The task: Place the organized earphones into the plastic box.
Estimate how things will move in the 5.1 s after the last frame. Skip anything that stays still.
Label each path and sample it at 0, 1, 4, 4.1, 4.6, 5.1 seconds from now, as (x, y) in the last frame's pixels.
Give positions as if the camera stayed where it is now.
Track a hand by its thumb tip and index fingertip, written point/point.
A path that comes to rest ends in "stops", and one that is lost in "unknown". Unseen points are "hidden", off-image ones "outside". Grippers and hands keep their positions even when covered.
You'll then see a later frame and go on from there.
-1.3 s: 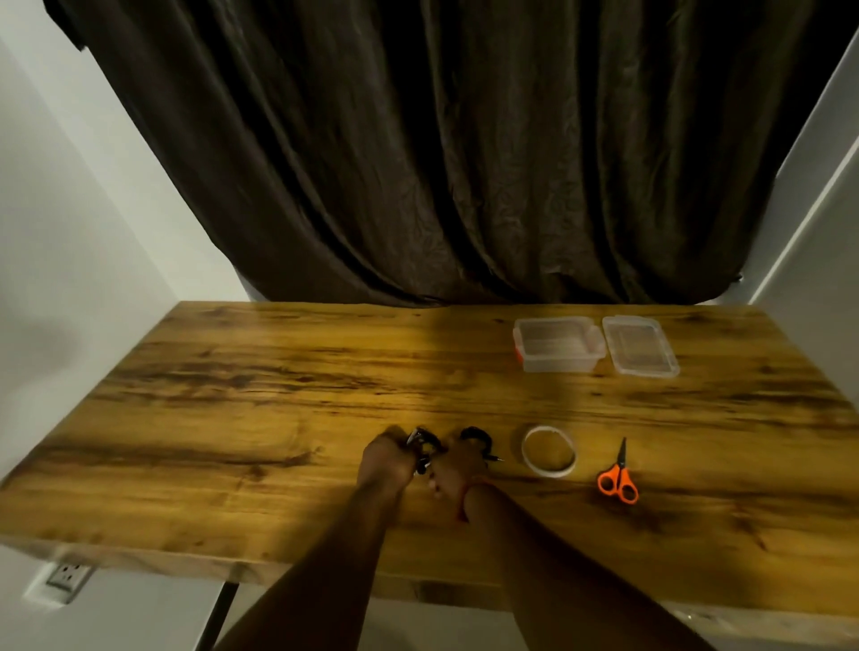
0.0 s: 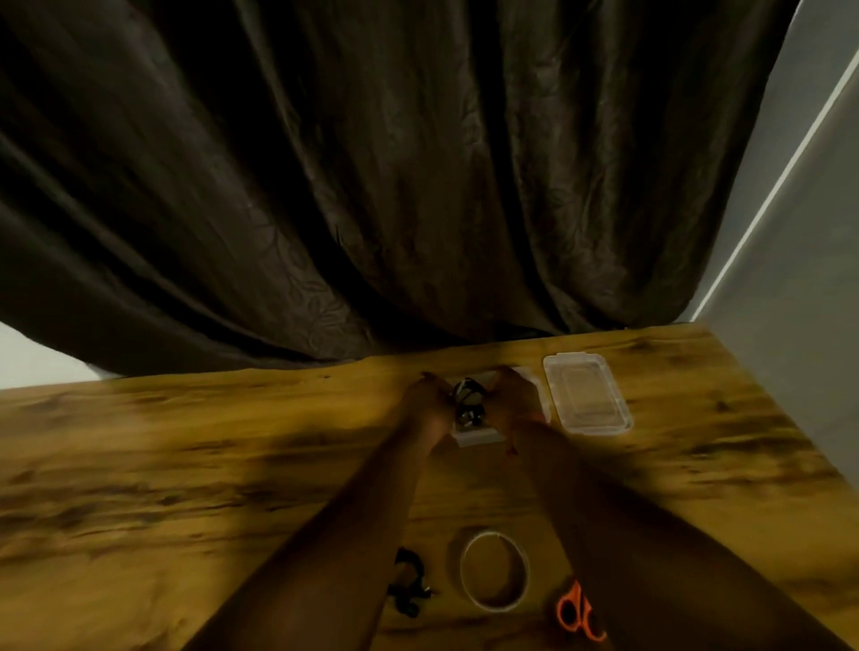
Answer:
coiled black earphones: (468, 403) (407, 431) stops
clear plastic box: (494, 407) (477, 408) (432, 424) (428, 424) stops
clear plastic lid: (587, 393) (587, 393) (587, 393) (583, 389) (561, 381) (421, 361)
left hand: (447, 401)/(447, 392) (423, 420)/(433, 402) (391, 405)/(400, 395) (374, 406)/(382, 396) (330, 430)/(331, 422) (359, 397)/(349, 375)
right hand: (491, 393)/(491, 379) (523, 389)/(525, 366) (528, 419)/(540, 382) (554, 424)/(577, 387) (561, 425)/(560, 396) (488, 353)/(485, 351)

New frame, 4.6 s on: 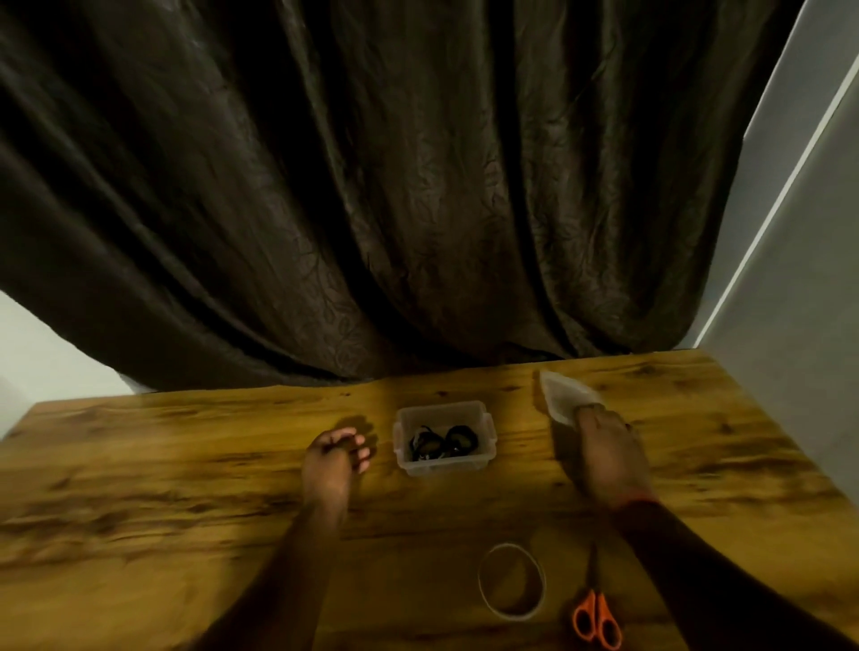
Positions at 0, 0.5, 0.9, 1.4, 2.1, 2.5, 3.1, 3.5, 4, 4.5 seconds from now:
clear plastic lid: (570, 399) (441, 376) (439, 420) (443, 428) stops
roll of tape: (511, 581) (511, 581) (511, 581) (511, 581) (511, 581) (511, 581) (512, 572) (534, 499) (525, 451) (527, 446)
orange-handled scissors: (596, 605) (596, 605) (596, 605) (596, 605) (596, 605) (596, 605) (591, 599) (587, 494) (577, 452) (577, 446)
left hand: (354, 441)/(356, 432) (385, 408)/(374, 388) (397, 428)/(382, 414) (406, 444)/(393, 425) (396, 443)/(386, 419) (412, 443)/(400, 404) outside/(517, 619) (558, 576)/(551, 522) (557, 511)/(546, 464) (556, 506)/(550, 456)
right hand: (572, 439)/(571, 411) (505, 367)/(502, 365) (487, 415)/(494, 407) (488, 439)/(490, 415) (479, 440)/(488, 413) (505, 447)/(523, 409) outside/(588, 615) (586, 527)/(584, 496) (591, 477)/(576, 453) (595, 480)/(578, 450)

